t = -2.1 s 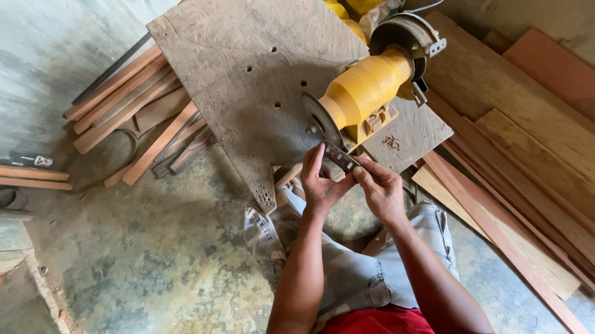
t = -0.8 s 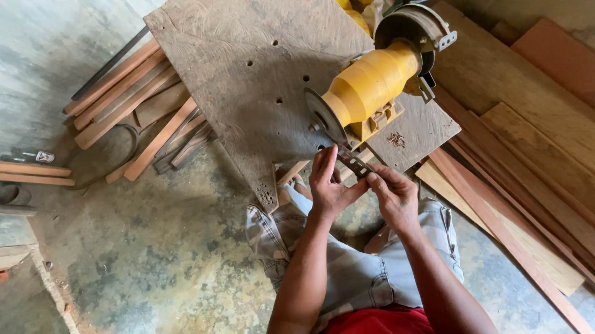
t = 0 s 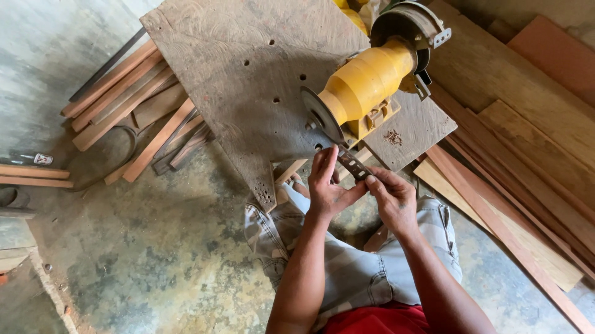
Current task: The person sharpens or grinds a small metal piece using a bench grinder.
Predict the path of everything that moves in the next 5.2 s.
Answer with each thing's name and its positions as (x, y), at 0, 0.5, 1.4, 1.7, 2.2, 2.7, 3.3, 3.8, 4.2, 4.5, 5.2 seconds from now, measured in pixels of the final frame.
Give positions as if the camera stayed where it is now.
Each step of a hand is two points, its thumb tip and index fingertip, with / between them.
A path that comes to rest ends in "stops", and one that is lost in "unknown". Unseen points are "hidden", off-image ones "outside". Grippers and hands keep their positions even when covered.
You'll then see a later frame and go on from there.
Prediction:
small slotted metal piece: (353, 166) (352, 166) (348, 163) (345, 159) (333, 150) (323, 143) (322, 143) (334, 150) (345, 158) (353, 164) (347, 158)
left hand: (363, 179)/(335, 143) (361, 181)/(334, 143) (361, 178)/(332, 143) (358, 172)/(328, 140) (349, 159)/(315, 133) (341, 152)/(305, 128) (340, 154)/(303, 133) (349, 161)/(314, 137) (362, 171)/(328, 142) (367, 179)/(334, 147) (363, 170)/(328, 141)
right hand: (371, 179)/(367, 170) (368, 180)/(364, 172) (369, 176)/(363, 169) (364, 171)/(359, 167) (354, 159)/(351, 151) (343, 151)/(344, 140) (341, 152)/(343, 141) (352, 161)/(352, 155) (365, 171)/(363, 163) (372, 179)/(370, 171) (366, 170)/(363, 167)

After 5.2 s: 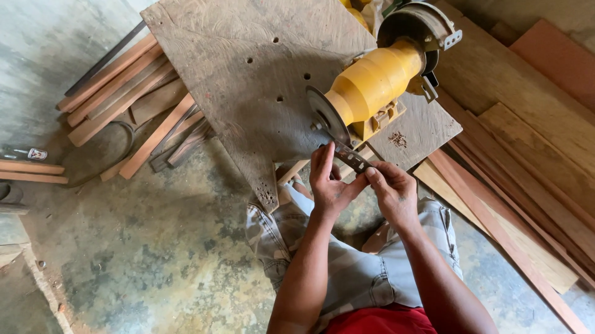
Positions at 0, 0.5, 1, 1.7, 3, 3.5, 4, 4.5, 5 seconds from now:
small slotted metal piece: (351, 159) (338, 150) (328, 152) (354, 162) (326, 148) (356, 166) (349, 158) (330, 146) (357, 165)
left hand: (367, 171)/(334, 141) (355, 161)/(322, 135) (346, 160)/(308, 141) (368, 175)/(336, 142) (345, 159)/(309, 138) (369, 179)/(336, 146) (364, 169)/(332, 138) (346, 158)/(314, 133) (374, 177)/(336, 145)
right hand: (371, 171)/(367, 167) (360, 159)/(356, 156) (349, 163)/(351, 153) (373, 177)/(367, 171) (346, 160)/(351, 146) (372, 183)/(368, 175) (367, 173)/(362, 168) (349, 159)/(346, 154) (376, 183)/(374, 172)

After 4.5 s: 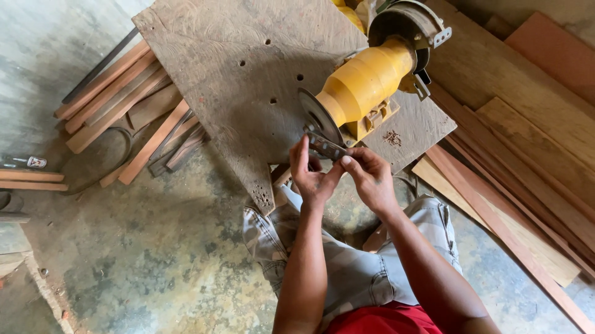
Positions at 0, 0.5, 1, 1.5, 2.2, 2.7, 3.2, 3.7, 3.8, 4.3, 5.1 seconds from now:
small slotted metal piece: (326, 148) (355, 166) (352, 161) (345, 156) (330, 148) (346, 166) (352, 163) (344, 158) (341, 155) (327, 147) (344, 165)
left hand: (343, 159)/(310, 136) (371, 178)/(331, 147) (368, 172)/(332, 142) (360, 166)/(326, 139) (346, 158)/(310, 133) (362, 178)/(322, 147) (369, 175)/(332, 142) (358, 168)/(326, 139) (355, 167)/(323, 138) (343, 159)/(308, 132) (362, 177)/(323, 146)
right hand: (346, 160)/(344, 155) (375, 183)/(372, 172) (371, 176)/(366, 169) (364, 170)/(358, 163) (350, 159)/(347, 149) (364, 184)/(360, 173) (370, 180)/(366, 171) (362, 172)/(357, 163) (360, 170)/(355, 161) (348, 160)/(346, 149) (362, 183)/(360, 175)

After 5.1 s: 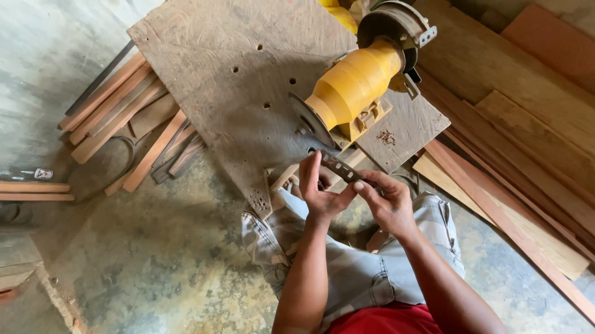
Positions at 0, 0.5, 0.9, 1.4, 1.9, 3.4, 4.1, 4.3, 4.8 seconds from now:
small slotted metal piece: (339, 168) (339, 161) (331, 153) (322, 149) (317, 146) (374, 198) (389, 198) (361, 189) (356, 196)
left hand: (357, 179)/(317, 150) (356, 170)/(319, 141) (346, 163)/(310, 138) (338, 159)/(301, 134) (336, 156)/(300, 136) (380, 228)/(374, 179) (391, 222)/(388, 172) (341, 198)/(365, 178) (330, 196)/(362, 187)
right hand: (358, 186)/(356, 177) (358, 176)/(355, 169) (349, 167)/(349, 160) (342, 161)/(344, 149) (336, 156)/(340, 143) (389, 226)/(385, 220) (403, 221)/(397, 208) (391, 194)/(392, 177) (378, 193)/(372, 186)

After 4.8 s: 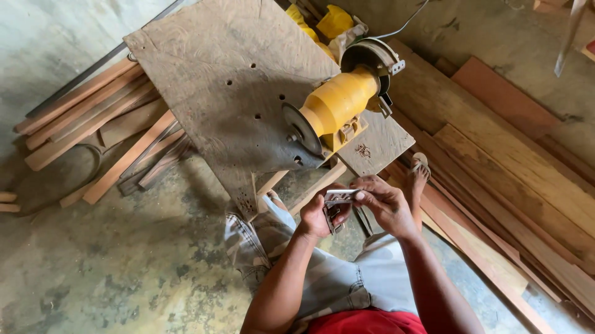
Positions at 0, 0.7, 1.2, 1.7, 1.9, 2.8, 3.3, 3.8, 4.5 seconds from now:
small slotted metal piece: (339, 198) (324, 184) (327, 173) (321, 165) (317, 161) (302, 156) (317, 162) (333, 168) (323, 160)
left hand: (317, 197)/(345, 190) (336, 197)/(304, 164) (337, 187)/(308, 156) (333, 176)/(303, 150) (330, 172)/(300, 148) (317, 164)/(285, 145) (331, 170)/(301, 148) (346, 178)/(316, 152) (337, 170)/(306, 146)
right hand: (360, 195)/(353, 189) (337, 203)/(336, 197) (345, 186)/(340, 182) (339, 176)/(335, 176) (336, 171)/(333, 171) (319, 163)/(320, 155) (336, 171)/(334, 167) (350, 181)/(348, 176) (341, 170)/(338, 167)

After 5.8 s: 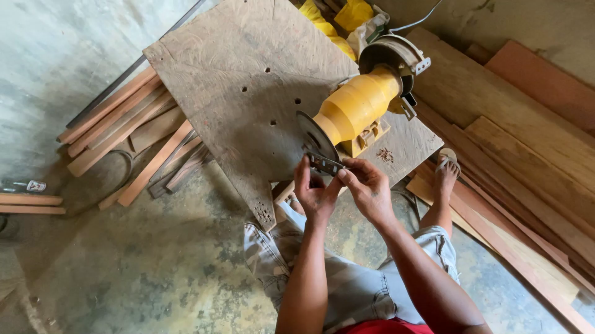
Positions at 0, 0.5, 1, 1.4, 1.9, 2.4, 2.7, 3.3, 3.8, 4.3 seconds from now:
small slotted metal piece: (324, 164) (340, 171) (351, 177) (352, 177) (342, 172) (328, 164) (320, 162) (321, 161) (337, 169) (350, 176)
left hand: (342, 175)/(309, 156) (354, 181)/(321, 158) (366, 187)/(333, 161) (367, 189)/(332, 160) (357, 182)/(323, 157) (344, 174)/(310, 152) (337, 170)/(303, 150) (337, 172)/(304, 153) (350, 179)/(319, 155) (364, 186)/(331, 159)
right hand: (343, 172)/(345, 163) (358, 181)/(357, 175) (370, 189)/(368, 185) (371, 190)/(369, 186) (361, 183)/(359, 181) (347, 172)/(346, 168) (340, 169)/(340, 163) (340, 170)/(340, 163) (354, 180)/(352, 172) (367, 187)/(363, 182)

